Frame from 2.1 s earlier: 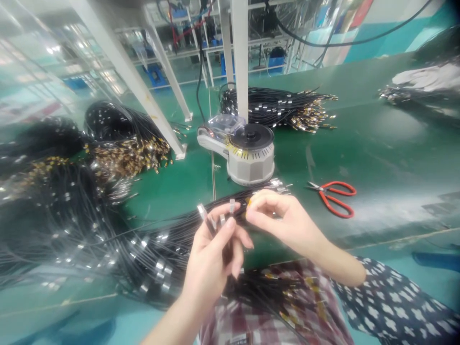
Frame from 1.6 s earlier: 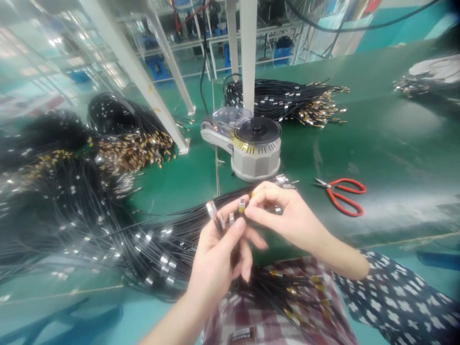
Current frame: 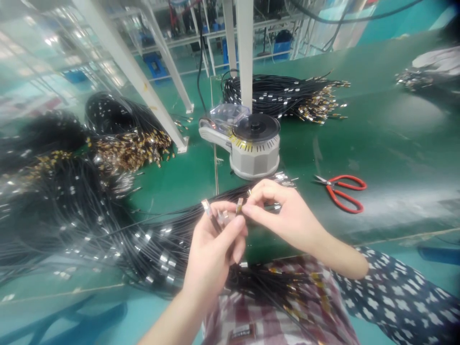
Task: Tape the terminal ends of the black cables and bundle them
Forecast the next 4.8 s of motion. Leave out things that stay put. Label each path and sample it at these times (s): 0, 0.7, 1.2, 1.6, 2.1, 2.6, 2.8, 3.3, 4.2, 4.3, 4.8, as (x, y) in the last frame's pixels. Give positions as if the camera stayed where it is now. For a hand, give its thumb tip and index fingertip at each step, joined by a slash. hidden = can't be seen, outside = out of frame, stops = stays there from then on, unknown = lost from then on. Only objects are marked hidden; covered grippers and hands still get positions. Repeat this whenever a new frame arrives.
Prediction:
bunch of black cables with metal terminals: (221, 226) (218, 227) (220, 222) (222, 223) (222, 225) (215, 228) (214, 229) (215, 229) (216, 230) (216, 230) (211, 223)
piece of yellow tape: (249, 193) hidden hidden (247, 195) (243, 195) (245, 209) (243, 211) (242, 215) (244, 216) (243, 215) (236, 213)
left hand: (244, 214)/(238, 212) (242, 210)/(246, 227) (245, 214)/(241, 221) (248, 215)/(250, 227) (252, 224)/(247, 222) (242, 222)/(238, 220) (242, 223)/(239, 212) (244, 226)/(243, 214) (245, 227)/(244, 214) (244, 226)/(244, 214) (238, 215)/(238, 218)
right hand: (245, 207)/(251, 216) (242, 210)/(245, 218) (243, 208)/(247, 214) (245, 210)/(244, 217) (241, 211)/(245, 218) (246, 213)/(251, 204) (245, 217)/(248, 204) (250, 218)/(251, 208) (249, 217)/(251, 207) (247, 217)/(251, 205) (247, 205)/(250, 195)

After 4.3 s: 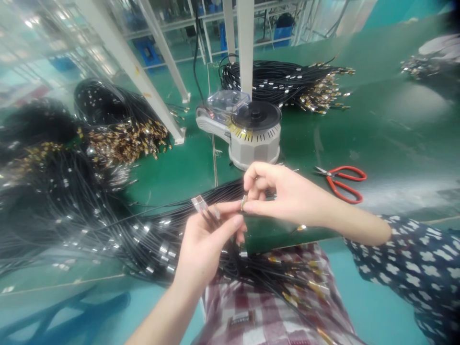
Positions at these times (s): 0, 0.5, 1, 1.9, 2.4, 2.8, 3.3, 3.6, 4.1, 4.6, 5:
bunch of black cables with metal terminals: (215, 220) (210, 214) (206, 216) (207, 220) (209, 219) (218, 217) (205, 215) (221, 222) (218, 221) stops
piece of yellow tape: (243, 205) (235, 204) (229, 203) (231, 204) (235, 208) hidden hidden hidden hidden hidden hidden
left hand: (243, 217)/(244, 205) (237, 205)/(237, 209) (235, 207)/(229, 203) (236, 208)/(234, 213) (240, 212)/(239, 223) (251, 218)/(250, 219) (231, 208)/(230, 228) (255, 223)/(252, 226) (247, 212)/(247, 220) (244, 211)/(245, 219) (245, 213)/(245, 223)
right hand: (247, 208)/(250, 195) (247, 195)/(250, 186) (237, 202)/(240, 208) (230, 199)/(238, 205) (232, 206)/(237, 210) (242, 188)/(241, 195) (277, 263)/(268, 272) (255, 212)/(250, 209) (245, 168)/(241, 171) (241, 132)/(241, 143) (247, 133)/(241, 139)

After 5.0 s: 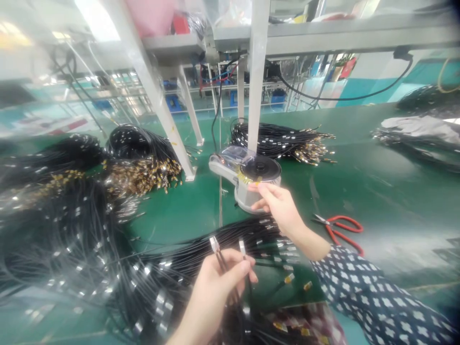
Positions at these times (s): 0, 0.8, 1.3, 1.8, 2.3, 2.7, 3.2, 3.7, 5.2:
bunch of black cables with metal terminals: (224, 265) (225, 263) (226, 265) (228, 274) (231, 277) (231, 278) (231, 269) (229, 270) (233, 268)
piece of yellow tape: hidden (264, 259) (262, 255) (260, 252) (253, 255) (252, 256) (250, 253) (251, 254) hidden
left hand: (253, 260)/(253, 271) (250, 256)/(248, 254) (253, 258)/(248, 266) (256, 264)/(251, 255) (259, 268)/(253, 249) (259, 268)/(253, 248) (250, 251)/(254, 250) (255, 261)/(249, 266) (258, 264)/(253, 277)
right hand: (256, 183)/(250, 187) (256, 243)/(270, 279) (255, 253)/(254, 267) (261, 254)/(264, 259) (255, 257)/(262, 264) (255, 257)/(262, 264) (254, 256)/(260, 265) (256, 251)/(255, 260) (251, 262)/(254, 264)

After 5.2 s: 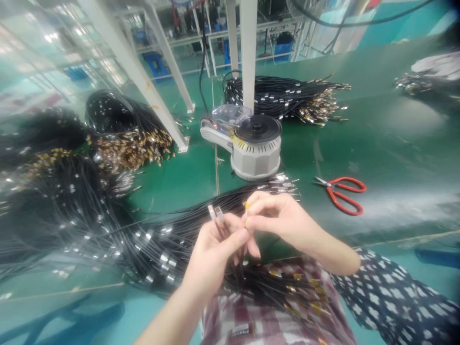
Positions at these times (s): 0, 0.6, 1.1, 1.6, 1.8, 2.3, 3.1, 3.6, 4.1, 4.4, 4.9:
bunch of black cables with metal terminals: (225, 231) (229, 233) (230, 232) (230, 233) (230, 234) (230, 237) (227, 233) (227, 235) (229, 236) (230, 236) (232, 239)
piece of yellow tape: (247, 204) (252, 198) (253, 211) (249, 216) (250, 216) (249, 219) (240, 215) (237, 218) (240, 220) (241, 220) (248, 233)
left hand: (251, 226)/(246, 238) (252, 226)/(245, 230) (248, 226)/(246, 211) (248, 228)/(251, 209) (250, 228)/(251, 209) (249, 230)/(251, 210) (239, 217)/(242, 210) (246, 225)/(237, 218) (247, 223)/(243, 236) (250, 223)/(243, 227) (258, 241)/(255, 253)
right hand: (243, 225)/(247, 226) (252, 204)/(251, 195) (255, 213)/(250, 195) (257, 219)/(251, 212) (257, 217)/(256, 218) (256, 216)/(257, 216) (260, 200)/(259, 205) (247, 215)/(248, 221) (242, 217)/(246, 224) (243, 217)/(246, 221) (249, 232)/(255, 236)

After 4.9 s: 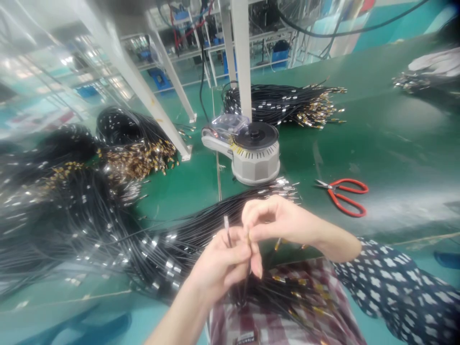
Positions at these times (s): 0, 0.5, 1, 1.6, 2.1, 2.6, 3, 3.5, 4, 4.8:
bunch of black cables with metal terminals: (233, 243) (253, 237) (250, 242) (241, 237) (239, 238) (230, 234) (244, 232) (237, 232) (250, 241) (252, 245)
piece of yellow tape: hidden hidden hidden (231, 149) (233, 153) (236, 158) (259, 220) (250, 219) (257, 217) (251, 222)
left hand: (257, 245)/(255, 257) (259, 229)/(261, 235) (251, 219)/(259, 230) (245, 223)/(250, 228) (240, 227)/(249, 231) (232, 219)/(239, 224) (261, 222)/(257, 217) (252, 216)/(246, 225) (256, 227)/(252, 211) (256, 233)/(255, 212)
right hand: (249, 237)/(254, 240) (249, 206)/(248, 212) (243, 217)/(247, 223) (234, 150)/(231, 153) (236, 150)/(230, 143) (234, 143)/(223, 171) (246, 205)/(285, 247) (251, 208)/(248, 204) (259, 221)/(263, 206) (254, 224)/(256, 209)

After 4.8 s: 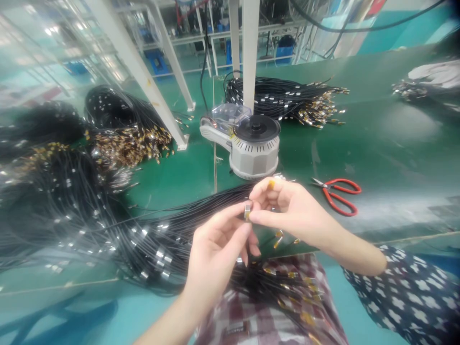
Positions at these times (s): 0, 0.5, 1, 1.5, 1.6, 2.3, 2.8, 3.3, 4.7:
bunch of black cables with metal terminals: (247, 238) (243, 236) (243, 239) (244, 237) (243, 237) (241, 239) (239, 234) (238, 235) (261, 256)
piece of yellow tape: (272, 184) (272, 184) (272, 182) (274, 182) (275, 182) (263, 184) (270, 175) (263, 180) (318, 174)
left hand: (252, 225)/(252, 205) (240, 209)/(248, 208) (249, 217)/(244, 228) (250, 217)/(245, 222) (252, 220)/(244, 224) (247, 220)/(246, 228) (245, 219)/(239, 225) (245, 217)/(240, 224) (264, 250)/(269, 244)
right hand: (250, 216)/(253, 202) (248, 216)/(253, 201) (247, 215)/(255, 198) (246, 212)/(261, 201) (246, 212)/(262, 202) (240, 215)/(246, 199) (246, 205)/(252, 189) (236, 212)/(249, 196) (300, 183)/(301, 187)

